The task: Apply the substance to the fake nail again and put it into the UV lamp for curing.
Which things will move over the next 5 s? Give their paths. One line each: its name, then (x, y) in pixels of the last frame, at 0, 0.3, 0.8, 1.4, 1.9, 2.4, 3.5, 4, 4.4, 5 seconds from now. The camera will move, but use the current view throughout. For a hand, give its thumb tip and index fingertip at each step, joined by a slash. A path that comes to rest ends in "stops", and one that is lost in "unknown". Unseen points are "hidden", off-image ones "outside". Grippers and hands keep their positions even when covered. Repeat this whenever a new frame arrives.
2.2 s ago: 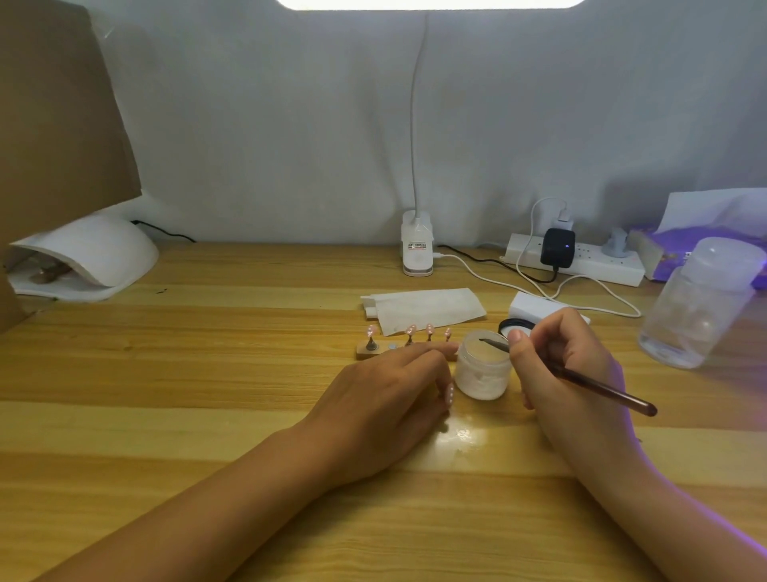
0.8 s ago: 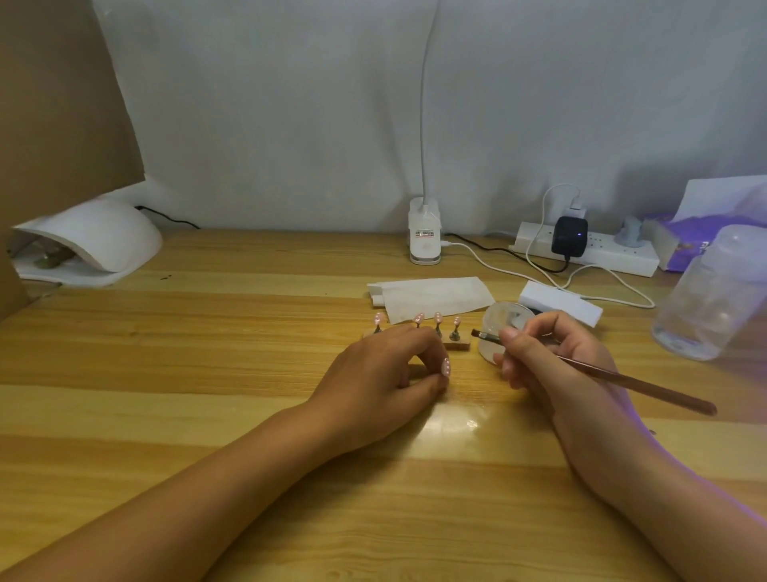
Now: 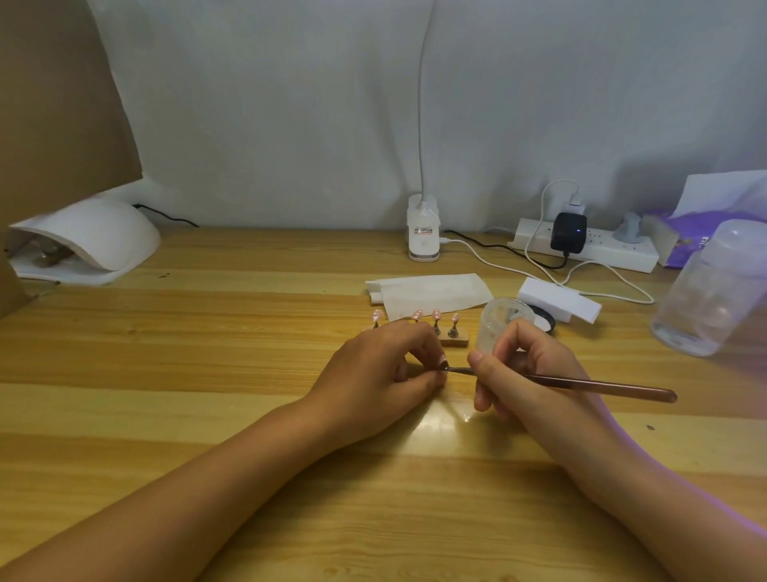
brown-handled nail brush: (560, 383) (571, 375) (584, 372) (564, 382) (565, 384) (577, 381) (594, 352) (584, 353) (599, 351) (573, 388)
left hand: (444, 377)/(441, 369) (441, 378)/(440, 371) (443, 374)/(441, 371) (444, 373)/(447, 365) (445, 373)/(450, 365) (445, 372)/(451, 364) (440, 372)/(445, 364) (434, 372)/(446, 367) stops
right hand: (466, 351)/(482, 366) (479, 337)/(500, 358) (486, 328)/(499, 346) (470, 357)/(490, 360) (470, 361)/(486, 364) (476, 356)/(492, 359) (533, 333)/(554, 333) (523, 331)/(544, 331) (537, 322)/(551, 328) (472, 361)/(485, 360)

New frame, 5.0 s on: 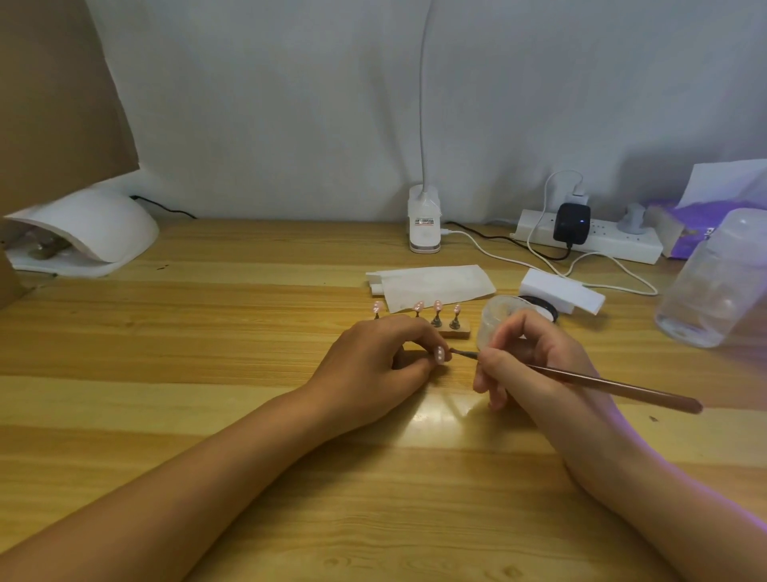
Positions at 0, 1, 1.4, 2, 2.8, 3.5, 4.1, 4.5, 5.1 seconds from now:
brown-handled nail brush: (576, 379) (557, 386) (604, 336) (574, 356) (592, 364) (554, 382) (574, 371) (559, 367) (559, 365)
right hand: (474, 352)/(487, 352) (463, 362)/(476, 366) (544, 295)/(536, 291) (518, 331)/(534, 331) (527, 314)/(523, 297) (466, 360)/(476, 358) (476, 342)/(487, 341) (475, 344)/(487, 354) (477, 339)/(493, 353)

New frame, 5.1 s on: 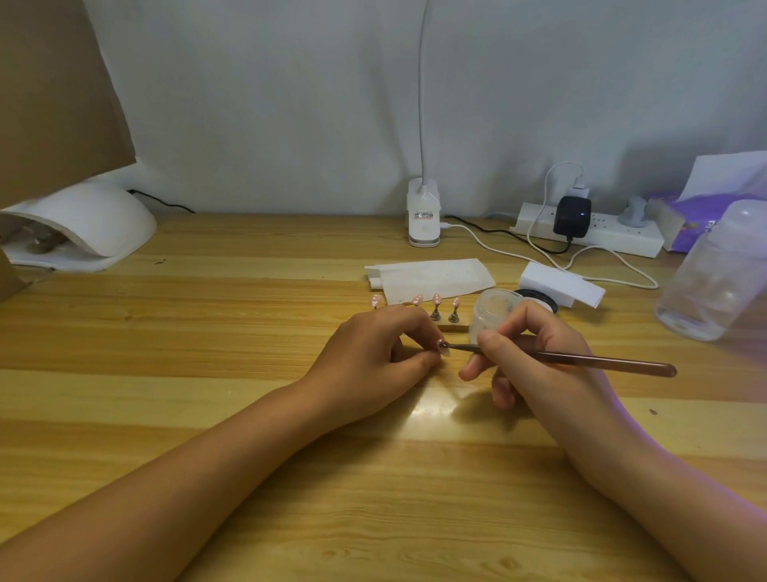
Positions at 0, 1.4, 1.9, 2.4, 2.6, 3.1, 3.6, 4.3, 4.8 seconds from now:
brown-handled nail brush: (558, 358) (558, 361) (569, 361) (587, 356) (586, 351) (587, 347) (588, 348) (584, 347) (581, 349)
pink fake nail on a metal peg: (443, 348) (443, 350) (443, 349) (434, 340) (419, 309) (396, 299) (397, 305) (395, 307) (388, 299)
left hand: (436, 359)/(443, 352) (435, 357)/(444, 352) (437, 360)/(446, 354) (433, 351)/(438, 344) (421, 321)/(421, 314) (399, 308)/(400, 303) (404, 314)/(402, 312) (407, 319)/(399, 313) (417, 315)/(407, 302)
right hand: (476, 331)/(492, 345) (473, 333)/(486, 344) (481, 335)/(496, 345) (503, 319)/(502, 328) (507, 309)/(503, 321) (508, 310)/(505, 320) (504, 316)/(507, 324) (502, 316)/(502, 324) (499, 316)/(500, 325)

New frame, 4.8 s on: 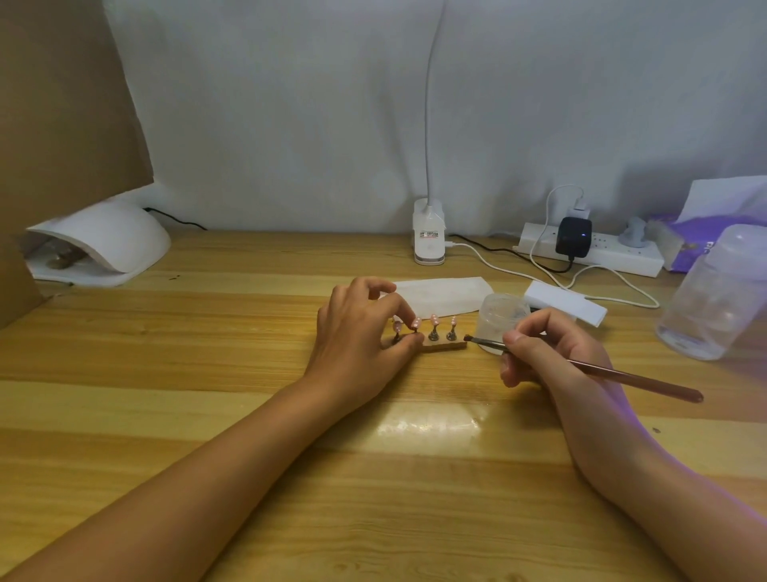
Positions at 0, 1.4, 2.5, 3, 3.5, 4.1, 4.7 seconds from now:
brown-handled nail brush: (584, 367) (588, 355) (560, 380) (581, 376) (560, 387) (559, 381) (581, 377)
pink fake nail on a metal peg: (416, 323) (445, 356) (449, 366) stops
left hand: (423, 333)/(413, 320) (448, 364)/(446, 361) (445, 375)/(456, 366) stops
right hand: (503, 335)/(505, 343) (534, 321)/(543, 317) (474, 358)/(491, 366) (491, 353)/(503, 361) (473, 368)/(485, 363) (474, 356)/(486, 361) (488, 352)/(499, 353)

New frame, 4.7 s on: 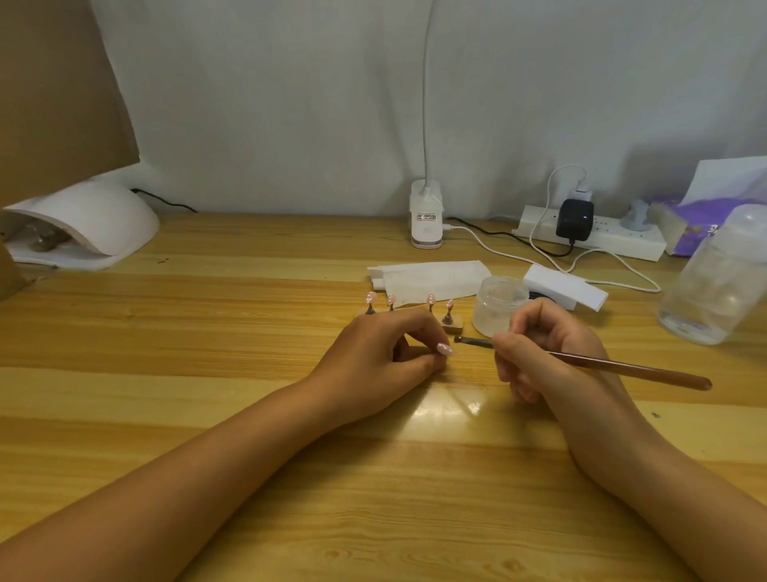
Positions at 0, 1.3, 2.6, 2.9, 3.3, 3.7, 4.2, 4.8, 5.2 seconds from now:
brown-handled nail brush: (582, 361) (577, 369) (569, 381) (567, 358) (569, 356) (564, 358) (580, 356) stops
right hand: (486, 336)/(498, 337) (479, 351)/(484, 347) (465, 371)/(476, 361) (477, 333)/(481, 345) (480, 335)/(486, 347) (475, 336)/(480, 347) (486, 341)/(493, 349) (482, 336)/(491, 347) (481, 342)/(490, 351)

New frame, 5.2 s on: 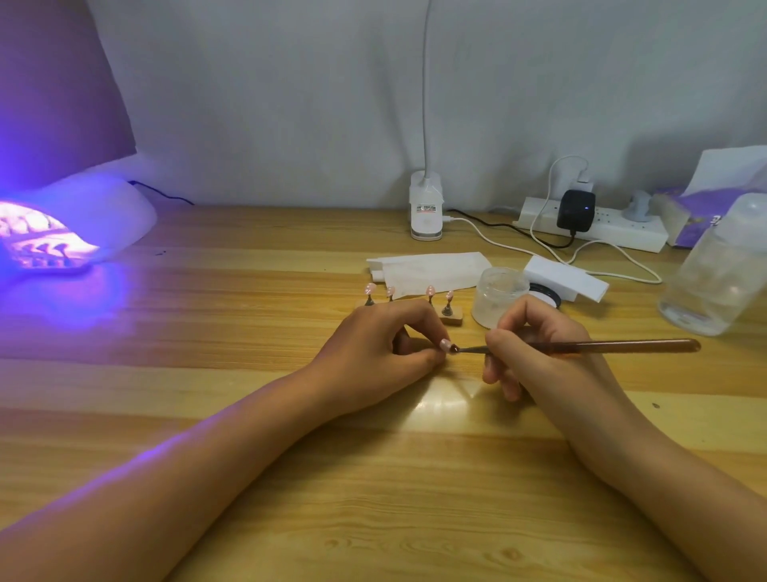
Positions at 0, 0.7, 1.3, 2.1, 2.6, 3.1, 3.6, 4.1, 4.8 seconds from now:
brown-handled nail brush: (575, 347) (578, 348) (585, 352) (584, 354) (564, 357) (578, 352) (565, 365) (563, 370) (577, 366)
right hand: (481, 333)/(490, 342) (481, 325)/(496, 336) (486, 336)/(497, 332) (486, 335)/(496, 332) (473, 331)/(485, 335) (483, 332)/(496, 334) (467, 343)/(477, 333) (463, 358)/(473, 347) (470, 360)/(478, 351)

